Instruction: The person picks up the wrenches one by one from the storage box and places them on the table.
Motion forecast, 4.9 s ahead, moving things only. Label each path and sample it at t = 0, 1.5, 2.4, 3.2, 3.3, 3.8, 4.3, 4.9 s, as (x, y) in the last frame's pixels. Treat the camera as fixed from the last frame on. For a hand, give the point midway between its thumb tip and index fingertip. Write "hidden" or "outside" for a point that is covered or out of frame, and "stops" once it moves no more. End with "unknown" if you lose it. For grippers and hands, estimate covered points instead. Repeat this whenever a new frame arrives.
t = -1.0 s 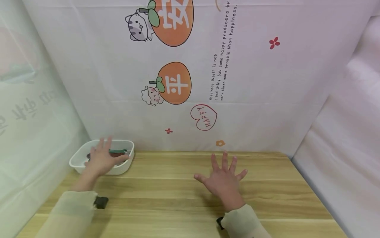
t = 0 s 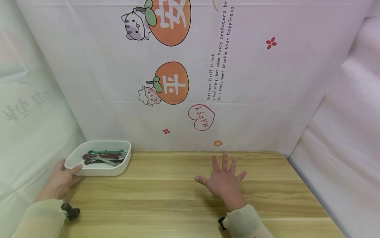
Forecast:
white plastic storage box: (99, 159) (117, 163) (143, 171) (148, 174) (149, 174) (165, 178) (175, 180) (182, 184)
left hand: (82, 163) (97, 170) (123, 180) (126, 174) (127, 175) (142, 177) (150, 181) (157, 184)
right hand: (208, 165) (211, 168) (213, 168) (214, 170) (213, 170) (216, 171) (222, 169) (227, 163)

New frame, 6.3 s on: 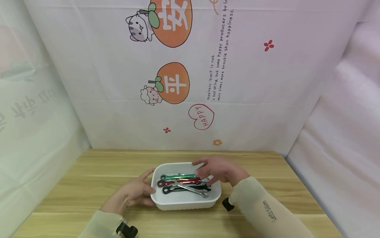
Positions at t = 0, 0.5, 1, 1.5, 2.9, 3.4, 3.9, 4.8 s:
silver open-end wrench: (191, 189) (191, 189) (191, 189) (190, 190) (192, 184) (197, 172) (208, 168) (257, 186)
right hand: (197, 170) (192, 181) (192, 185) (191, 189) (198, 186) (199, 171) (210, 163) (259, 181)

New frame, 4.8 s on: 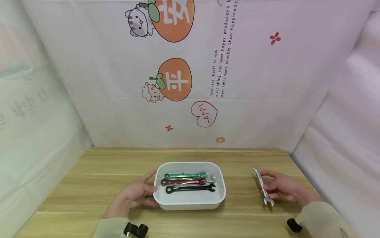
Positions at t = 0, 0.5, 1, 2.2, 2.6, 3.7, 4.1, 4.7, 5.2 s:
silver open-end wrench: (262, 186) (290, 198) (302, 198) stops
right hand: (264, 181) (291, 193) (302, 194) (305, 194) unknown

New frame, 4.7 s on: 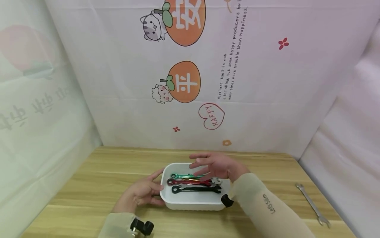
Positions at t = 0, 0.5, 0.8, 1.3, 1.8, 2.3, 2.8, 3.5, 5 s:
red combination wrench: (190, 182) (190, 182) (190, 182) (190, 182) (190, 182) (190, 183) (191, 181) (198, 164) (206, 167)
right hand: (197, 159) (188, 169) (189, 171) (193, 175) (192, 181) (194, 184) (196, 181) (197, 163) (213, 150)

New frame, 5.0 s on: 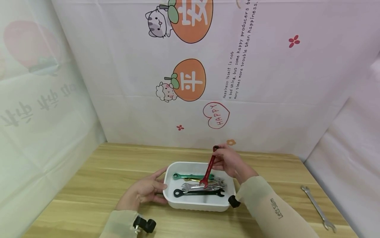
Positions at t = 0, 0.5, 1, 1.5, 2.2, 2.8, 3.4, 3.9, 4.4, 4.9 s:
red combination wrench: (210, 167) (208, 159) (215, 151) (223, 149) (229, 159) (240, 164) (263, 172) (288, 186) (297, 200) (297, 200)
right hand: (218, 151) (224, 153) (230, 153) (228, 153) (232, 155) (243, 159) (267, 164) (290, 177) (295, 191) (297, 195)

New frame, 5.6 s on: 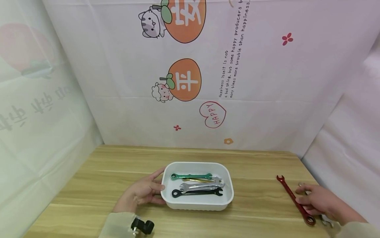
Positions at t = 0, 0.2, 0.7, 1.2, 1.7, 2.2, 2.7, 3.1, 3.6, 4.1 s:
white plastic storage box: (197, 186) (197, 186) (197, 186) (197, 186) (197, 186) (197, 186) (197, 186) (189, 186) stops
right hand: (300, 196) (300, 197) (301, 193) (299, 174) (275, 155) (242, 141) (214, 150) (201, 157) (195, 161) (192, 174)

